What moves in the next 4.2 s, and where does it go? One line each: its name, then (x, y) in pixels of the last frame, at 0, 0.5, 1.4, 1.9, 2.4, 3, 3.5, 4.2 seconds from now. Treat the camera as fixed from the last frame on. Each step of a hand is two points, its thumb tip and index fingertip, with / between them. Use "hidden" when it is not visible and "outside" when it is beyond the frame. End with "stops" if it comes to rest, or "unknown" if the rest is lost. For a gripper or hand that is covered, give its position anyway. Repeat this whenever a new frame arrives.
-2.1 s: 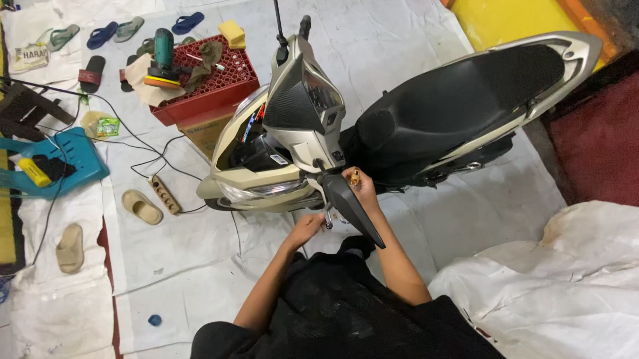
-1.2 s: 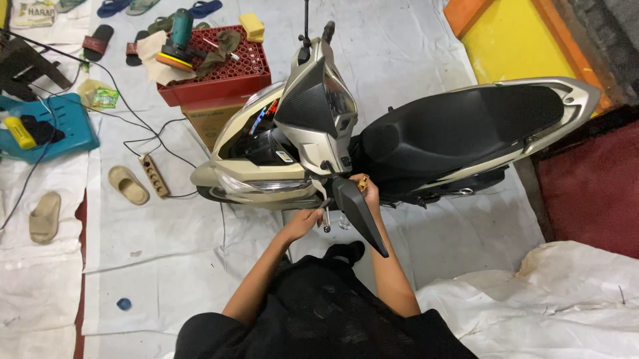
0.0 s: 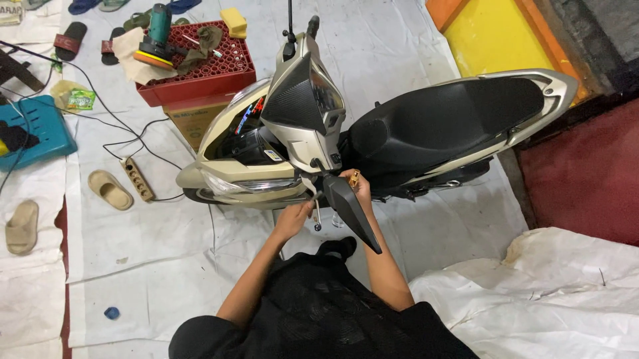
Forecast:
small gray piece of sandpaper: (315, 197) (314, 197) (314, 203) (318, 212) (318, 215) (314, 204) (315, 204) (307, 218)
left hand: (310, 201)/(307, 218) (310, 201)/(305, 219) (311, 209)/(304, 221) (313, 217)/(307, 224) (312, 219)/(309, 220) (309, 210)/(304, 214) (309, 212)/(302, 208) (298, 221)/(296, 226)

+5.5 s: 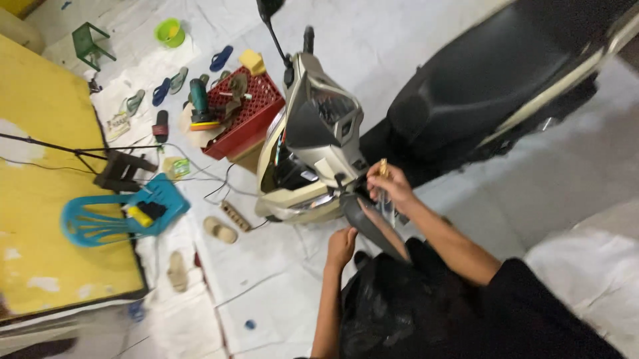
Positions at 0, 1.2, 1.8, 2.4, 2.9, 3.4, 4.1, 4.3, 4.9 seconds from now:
clear spray bottle with gold nozzle: (382, 191) (399, 199) (389, 198) (384, 201) (386, 202) (387, 200) (383, 199) (383, 201) (379, 196)
left hand: (355, 227)/(356, 237) (348, 221)/(349, 225) (353, 231)/(350, 243) (356, 227)/(357, 236) (358, 229)/(361, 235) (351, 225)/(353, 236) (339, 217)/(349, 230) (348, 228)/(354, 238) (348, 225)/(350, 236)
right hand: (370, 177)/(369, 172) (388, 177)/(387, 159) (370, 184)/(368, 177) (370, 191)/(367, 183) (370, 188)/(369, 180) (371, 183)/(369, 178) (370, 184)/(367, 179) stops

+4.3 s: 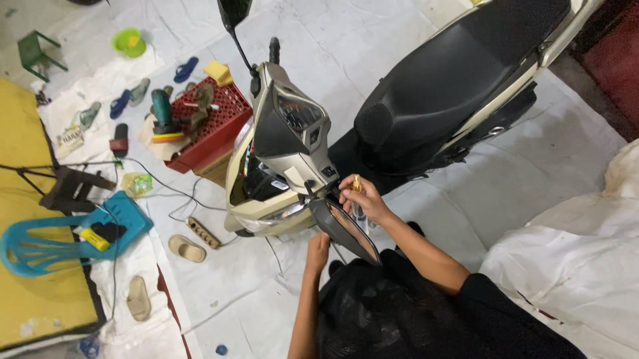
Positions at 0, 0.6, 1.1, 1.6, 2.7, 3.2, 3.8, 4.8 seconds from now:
clear spray bottle with gold nozzle: (358, 206) (355, 202) (357, 203) (355, 196) (365, 179) (365, 177) (364, 178) (361, 180)
left hand: (326, 233)/(332, 244) (325, 230)/(328, 241) (324, 226)/(334, 238) (322, 221)/(330, 233) (326, 204)/(337, 218) (325, 200)/(336, 220) (323, 205)/(332, 221) (327, 209)/(330, 229)
right hand: (346, 190)/(342, 185) (343, 188)/(339, 183) (344, 189)/(341, 187) (342, 184)/(341, 181) (340, 171)/(338, 172) (343, 172)/(339, 174) (341, 173)/(337, 174) (339, 177)/(334, 176)

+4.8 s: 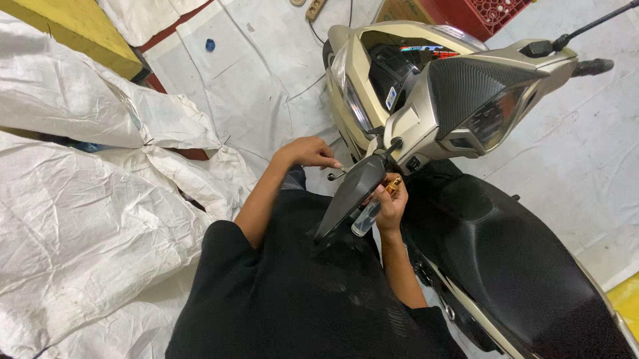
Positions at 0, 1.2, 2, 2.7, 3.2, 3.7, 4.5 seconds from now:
clear spray bottle with gold nozzle: (371, 211) (370, 212) (372, 213) (372, 210) (374, 210) (376, 209) (400, 357)
left hand: (341, 167)/(320, 168) (349, 164)/(334, 168) (347, 162)/(329, 166) (344, 167)/(324, 165) (344, 161)/(330, 157) (348, 156)/(333, 152) (344, 152)/(337, 153)
right hand: (376, 187)/(377, 180) (375, 186)/(378, 180) (383, 183)/(384, 177) (385, 182)/(386, 176) (387, 183)/(386, 176) (388, 183)/(387, 176) outside

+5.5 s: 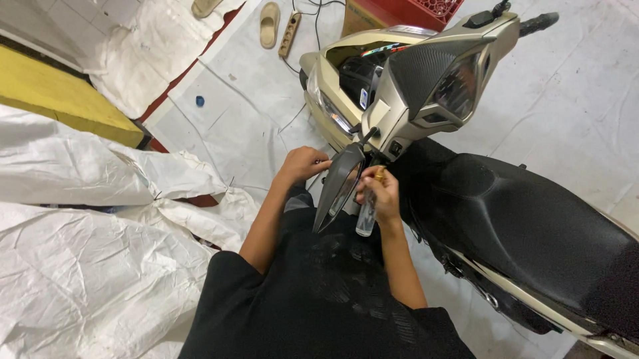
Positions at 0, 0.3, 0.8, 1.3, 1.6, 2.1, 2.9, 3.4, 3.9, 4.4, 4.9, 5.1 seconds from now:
clear spray bottle with gold nozzle: (368, 207) (371, 204) (373, 204) (375, 203) (376, 202) (376, 202) (366, 202) (353, 202) (372, 206) (378, 204) stops
left hand: (333, 164)/(327, 166) (330, 167)/(328, 166) (331, 161)/(331, 157) (337, 153)/(326, 158) (332, 159)/(324, 163) (329, 162)/(327, 163) (321, 169)/(314, 177) (315, 170)/(297, 176) (331, 177)/(316, 188) (331, 169)/(316, 183) (330, 175)/(320, 190) (327, 178)/(316, 194)
right hand: (367, 178)/(365, 176) (370, 173)/(366, 170) (371, 172)/(365, 167) (372, 169)/(366, 165) (373, 170)/(366, 165) (373, 170)/(365, 164) (369, 169)/(365, 162) (360, 170)/(358, 162) (369, 174)/(369, 168) (376, 173)/(374, 166) stops

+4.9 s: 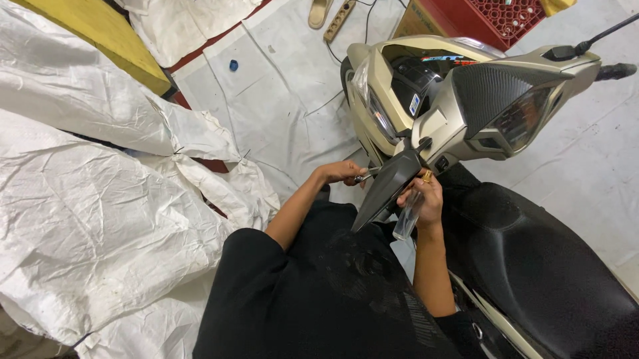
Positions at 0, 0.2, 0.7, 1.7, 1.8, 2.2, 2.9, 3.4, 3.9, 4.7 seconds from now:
left hand: (369, 170)/(354, 182) (365, 172)/(349, 184) (367, 172)/(351, 181) (378, 162)/(363, 171) (378, 162)/(362, 170) (380, 160)/(362, 168) (374, 164)/(373, 167) (374, 162)/(369, 166) (374, 163)/(363, 169) (382, 158)/(372, 166)

